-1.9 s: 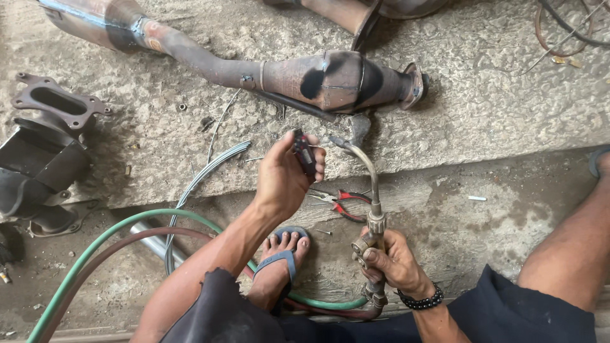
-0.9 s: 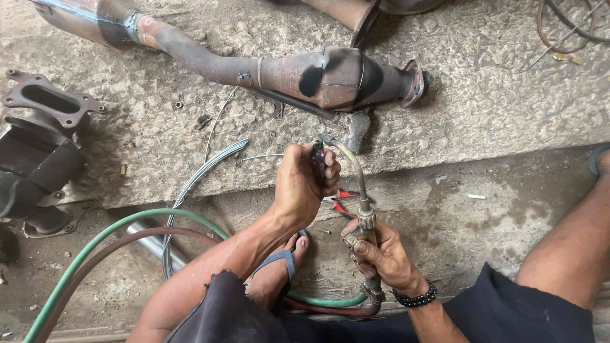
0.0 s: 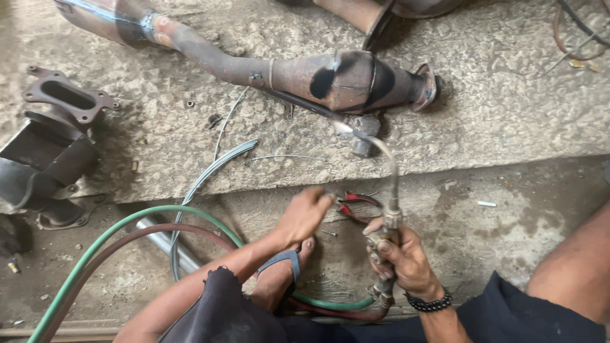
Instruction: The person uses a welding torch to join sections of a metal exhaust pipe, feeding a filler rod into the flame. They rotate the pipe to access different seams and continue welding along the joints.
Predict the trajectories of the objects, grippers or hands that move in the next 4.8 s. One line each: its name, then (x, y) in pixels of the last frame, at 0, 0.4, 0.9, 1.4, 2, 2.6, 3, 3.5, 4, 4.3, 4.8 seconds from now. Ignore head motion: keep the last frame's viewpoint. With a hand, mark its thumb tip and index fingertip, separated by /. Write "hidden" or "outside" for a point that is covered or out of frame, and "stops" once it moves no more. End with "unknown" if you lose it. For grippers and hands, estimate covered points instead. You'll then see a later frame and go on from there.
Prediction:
gas welding torch with hoses: (392, 224) (399, 210) (407, 194) (406, 170) (401, 174) stops
small dark lighter: (316, 210) (312, 226) stops
thin metal filler rod: (226, 122) (226, 122) (229, 114) (229, 111) (162, 95) (328, 120) (361, 110) (368, 106) stops
left hand: (330, 196)/(332, 205) (252, 154)/(256, 146) (218, 150)/(220, 151) (227, 149)/(221, 149) (152, 146)/(150, 141) (253, 155)/(258, 149) (286, 127)/(292, 126) (289, 122)/(296, 120) stops
right hand: (379, 244)/(366, 232) (396, 233)/(383, 224) (411, 206)/(392, 214) (411, 178)/(396, 196) (406, 176)/(391, 194) stops

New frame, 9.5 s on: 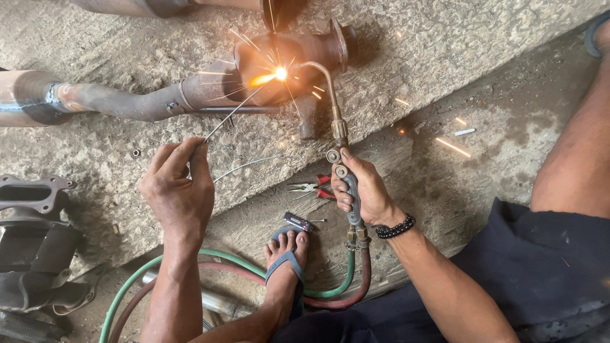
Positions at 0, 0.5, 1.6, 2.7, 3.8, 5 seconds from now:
thin metal filler rod: (235, 109) (233, 109) (234, 108) (231, 109) (225, 113) (223, 111)
right hand: (343, 148)/(340, 174) (342, 149)/(340, 175) (340, 147)/(337, 174) (335, 150)/(335, 175) (333, 151)/(332, 176) (330, 150)/(328, 176)

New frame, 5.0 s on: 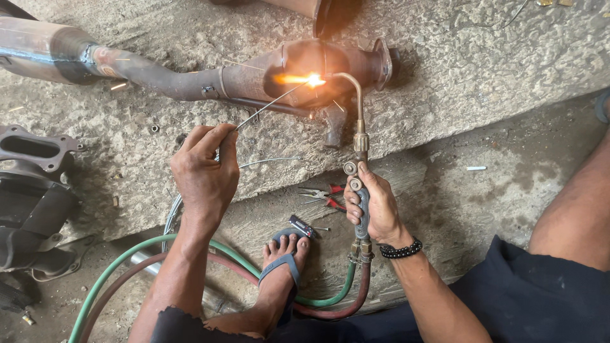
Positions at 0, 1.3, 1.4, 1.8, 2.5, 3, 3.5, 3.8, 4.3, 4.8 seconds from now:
thin metal filler rod: (271, 103) (266, 105) (268, 105) (264, 106) (264, 106) (263, 105) (262, 105) (261, 105) (258, 105) (256, 107)

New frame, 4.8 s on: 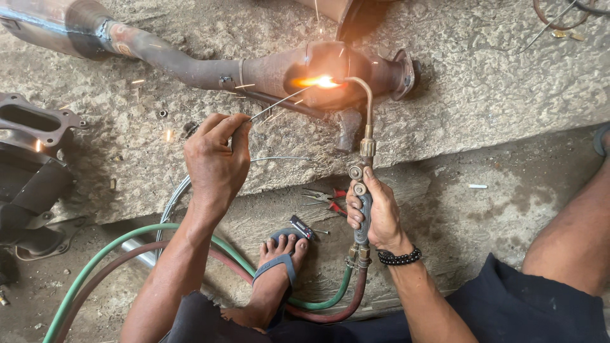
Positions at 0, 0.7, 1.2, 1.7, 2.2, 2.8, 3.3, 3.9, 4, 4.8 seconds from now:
gas welding torch with hoses: (367, 166) (365, 166) (364, 166) (362, 166) (361, 166) (359, 166) stops
right hand: (367, 164)/(359, 189) (365, 166)/(356, 191) (364, 166)/(356, 191) (362, 165)/(354, 191) (361, 165)/(353, 191) (359, 165)/(351, 191) (358, 164)/(351, 191) (355, 165)/(348, 191) stops

